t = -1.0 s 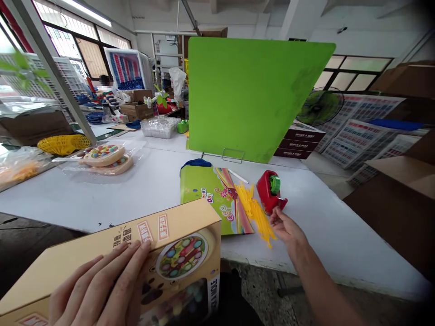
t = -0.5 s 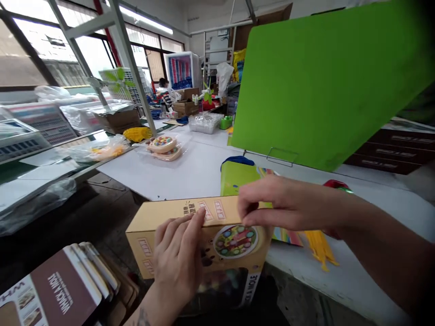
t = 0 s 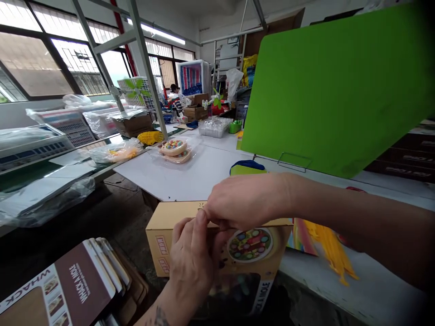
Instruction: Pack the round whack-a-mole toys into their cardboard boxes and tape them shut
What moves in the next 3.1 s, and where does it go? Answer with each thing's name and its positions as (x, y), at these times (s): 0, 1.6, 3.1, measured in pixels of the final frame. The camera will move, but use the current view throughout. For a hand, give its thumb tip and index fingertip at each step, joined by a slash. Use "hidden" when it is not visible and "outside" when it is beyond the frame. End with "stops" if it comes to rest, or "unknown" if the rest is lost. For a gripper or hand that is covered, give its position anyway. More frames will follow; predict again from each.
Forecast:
whack-a-mole cardboard box: (221, 258) (220, 277) (232, 271)
yellow plastic handle strip: hidden (334, 261) (266, 266)
left hand: (221, 231)/(200, 212) (211, 287)/(233, 245) (227, 257)/(233, 237)
right hand: (225, 229)/(231, 231) (335, 246)/(338, 250) (291, 274)/(289, 286)

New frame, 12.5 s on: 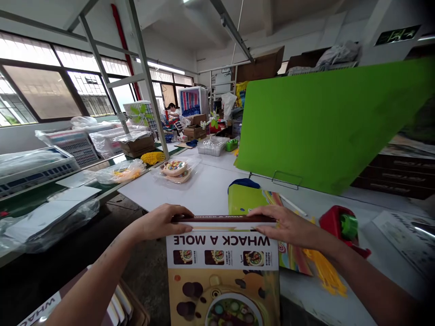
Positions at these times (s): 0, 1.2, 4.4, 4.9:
whack-a-mole cardboard box: (223, 279) (224, 268) (218, 270) (218, 270)
left hand: (191, 230)/(197, 220) (217, 227)/(223, 215) (210, 228)/(215, 216) (212, 228)/(215, 215)
right hand: (257, 229)/(247, 219) (346, 231)/(347, 235) (352, 222)/(354, 226) (370, 243)/(373, 249)

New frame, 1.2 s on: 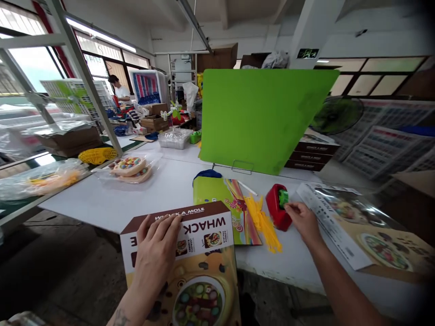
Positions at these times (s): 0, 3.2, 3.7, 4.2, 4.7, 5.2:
whack-a-mole cardboard box: (184, 272) (178, 275) (178, 276) (180, 276) (178, 293) (172, 299)
left hand: (176, 229)/(182, 214) (168, 232)/(173, 216) (170, 231)/(174, 216) (171, 233)/(175, 219) (162, 244)/(168, 222) (170, 245)/(144, 218)
right hand: (281, 204)/(282, 206) (285, 194)/(286, 197) (295, 208)/(296, 212) unknown

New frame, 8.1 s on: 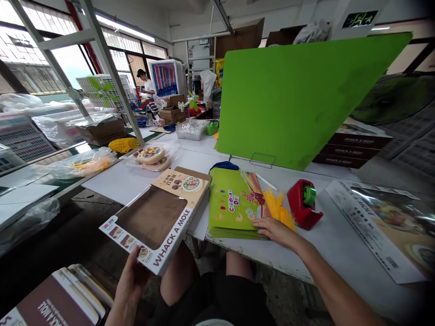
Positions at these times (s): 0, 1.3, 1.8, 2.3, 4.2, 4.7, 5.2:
whack-a-mole cardboard box: (160, 216) (162, 254) (171, 245) (180, 237) hidden hidden hidden
green Children's Day card: (238, 203) (230, 234) (271, 189) hidden hidden hidden hidden
round whack-a-mole toy in clear tray: (151, 155) (151, 155) (151, 155) (151, 155) (152, 153) (171, 159) (187, 150)
left hand: (141, 248)/(144, 244) (138, 275)/(144, 272) unknown
right hand: (258, 228)/(252, 227) (263, 209)/(264, 209) (317, 179)/(317, 179) unknown

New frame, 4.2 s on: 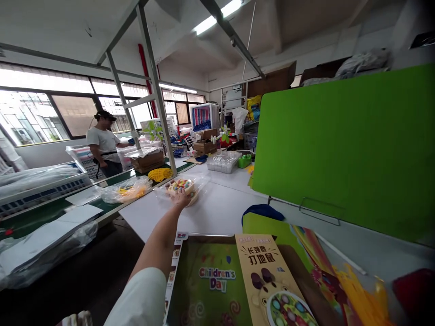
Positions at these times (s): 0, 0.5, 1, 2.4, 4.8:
round whack-a-mole toy in clear tray: (181, 187) (200, 198) (219, 202) (308, 283) hidden
left hand: (191, 195)/(188, 190) (205, 206)/(202, 200) (207, 223)/(209, 217) (149, 306)/(164, 306) outside/(27, 299)

